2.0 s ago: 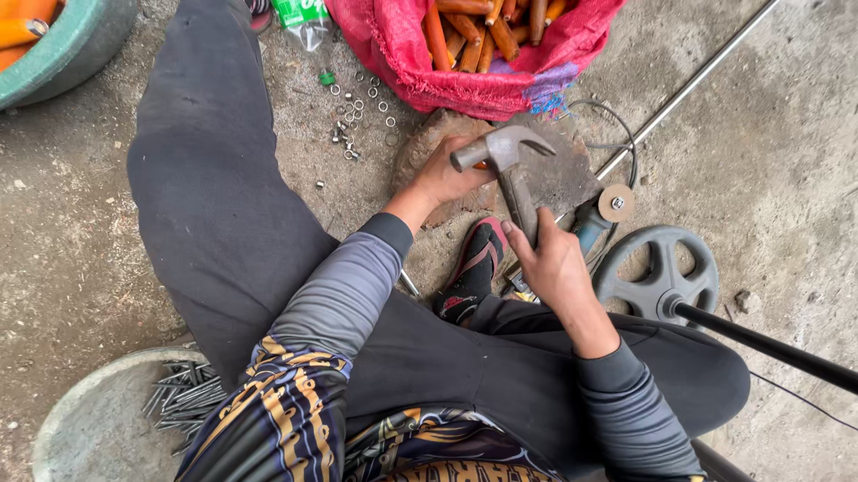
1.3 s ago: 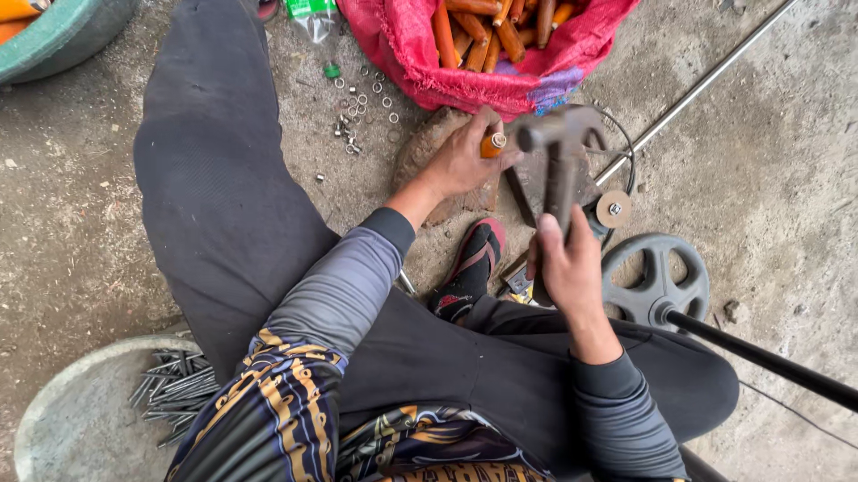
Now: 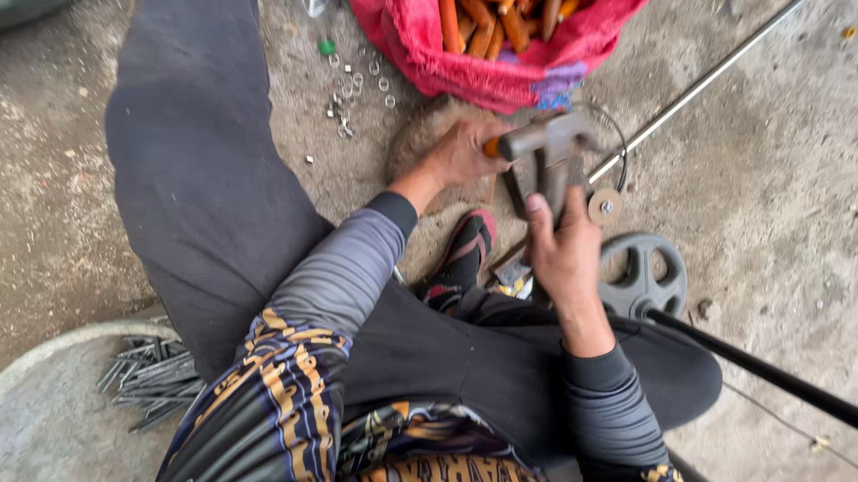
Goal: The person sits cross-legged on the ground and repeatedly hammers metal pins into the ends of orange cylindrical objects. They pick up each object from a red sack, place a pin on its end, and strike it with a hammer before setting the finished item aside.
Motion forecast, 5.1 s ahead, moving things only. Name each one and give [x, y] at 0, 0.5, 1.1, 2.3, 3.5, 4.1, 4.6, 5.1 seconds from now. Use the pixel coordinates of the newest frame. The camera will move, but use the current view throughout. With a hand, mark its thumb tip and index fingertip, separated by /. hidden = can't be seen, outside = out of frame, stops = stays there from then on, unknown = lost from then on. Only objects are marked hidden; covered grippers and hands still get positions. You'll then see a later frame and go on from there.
claw hammer: [554, 167] [539, 172] [557, 169] [522, 157] [493, 151] [496, 133] stops
yellow-orange wooden handle: [492, 147] [491, 148] [491, 149] [421, 102] outside stops
red-orange wooden handle: hidden hidden hidden hidden hidden hidden [544, 72] [472, 140]
small metal ring: hidden hidden hidden hidden hidden hidden [411, 57] [430, 69]
left hand: [512, 161]/[516, 135] [507, 168]/[514, 141] [509, 161]/[510, 145] [402, 33]/[385, 8] [330, 128]/[329, 107] [335, 110]/[334, 109] [411, 63]/[417, 51] [424, 77]/[446, 56]
right hand: [532, 201]/[548, 213] [522, 204]/[542, 217] [533, 200]/[546, 212] [492, 158]/[505, 183] [469, 162]/[486, 152] [434, 32]/[453, 32] [535, 81]/[541, 55] [479, 175]/[466, 165]

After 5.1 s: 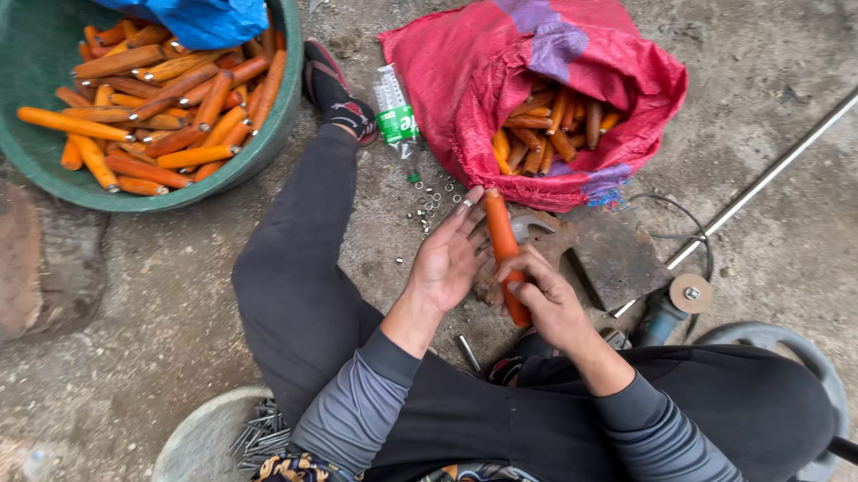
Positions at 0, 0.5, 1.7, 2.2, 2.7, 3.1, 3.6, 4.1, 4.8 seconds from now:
claw hammer: [531, 234] [531, 234] [531, 234] [548, 253] [582, 279] [613, 277] [590, 282] [640, 283] [630, 255]
red-orange wooden handle: [505, 254] [494, 246] [498, 258] [512, 233] [535, 246] [541, 247] [541, 250] [556, 242] [561, 235]
small metal ring: [466, 202] [469, 204] hidden [515, 227] [544, 241] [551, 243] [551, 246] [566, 240] [572, 231]
left hand: [459, 210]/[481, 189] [458, 210]/[480, 190] [479, 214]/[499, 215] [531, 232]/[526, 217] [552, 254]/[545, 233] [556, 258]/[554, 234] [555, 258]/[554, 240] [577, 248]/[568, 235] [580, 246]/[570, 234]
right hand: [515, 283]/[501, 275] [516, 291]/[496, 288] [519, 291]/[511, 274] [543, 271]/[560, 270] [579, 317]/[603, 315] [585, 318]/[611, 314] [572, 316]/[601, 315] [608, 323]/[620, 324] [607, 300]/[623, 308]

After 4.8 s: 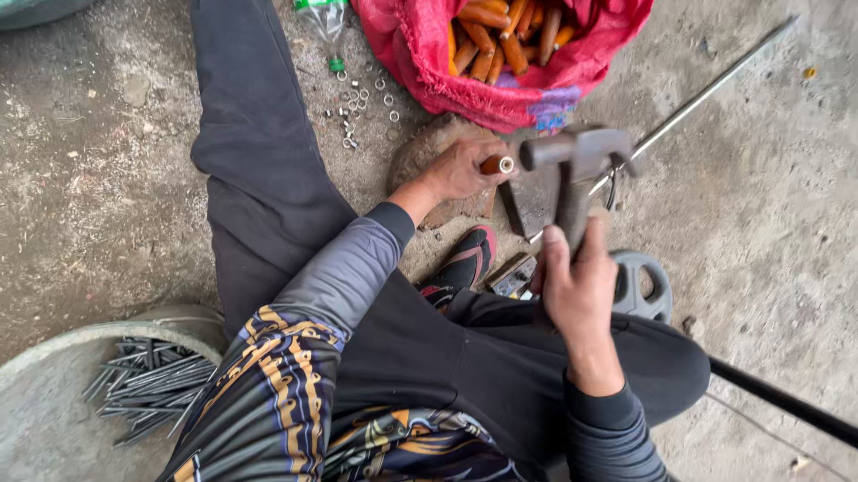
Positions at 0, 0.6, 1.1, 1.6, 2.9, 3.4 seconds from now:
claw hammer: [575, 191] [545, 194] [559, 197] [548, 196] [444, 221] [445, 214]
red-orange wooden handle: [492, 166] [483, 166] [468, 167] [471, 170] outside outside
small metal ring: [505, 163] [500, 143] [495, 125] [487, 111] outside hidden
left hand: [509, 180]/[499, 167] [499, 177]/[497, 162] [503, 157]/[491, 141] [487, 137]/[487, 143] [314, 99]/[314, 97] [346, 170]/[342, 155]
right hand: [545, 235]/[554, 243] [523, 221]/[541, 224] [543, 214]/[536, 229] [532, 216]/[525, 232] [433, 231]/[452, 226] [491, 167]/[503, 161]

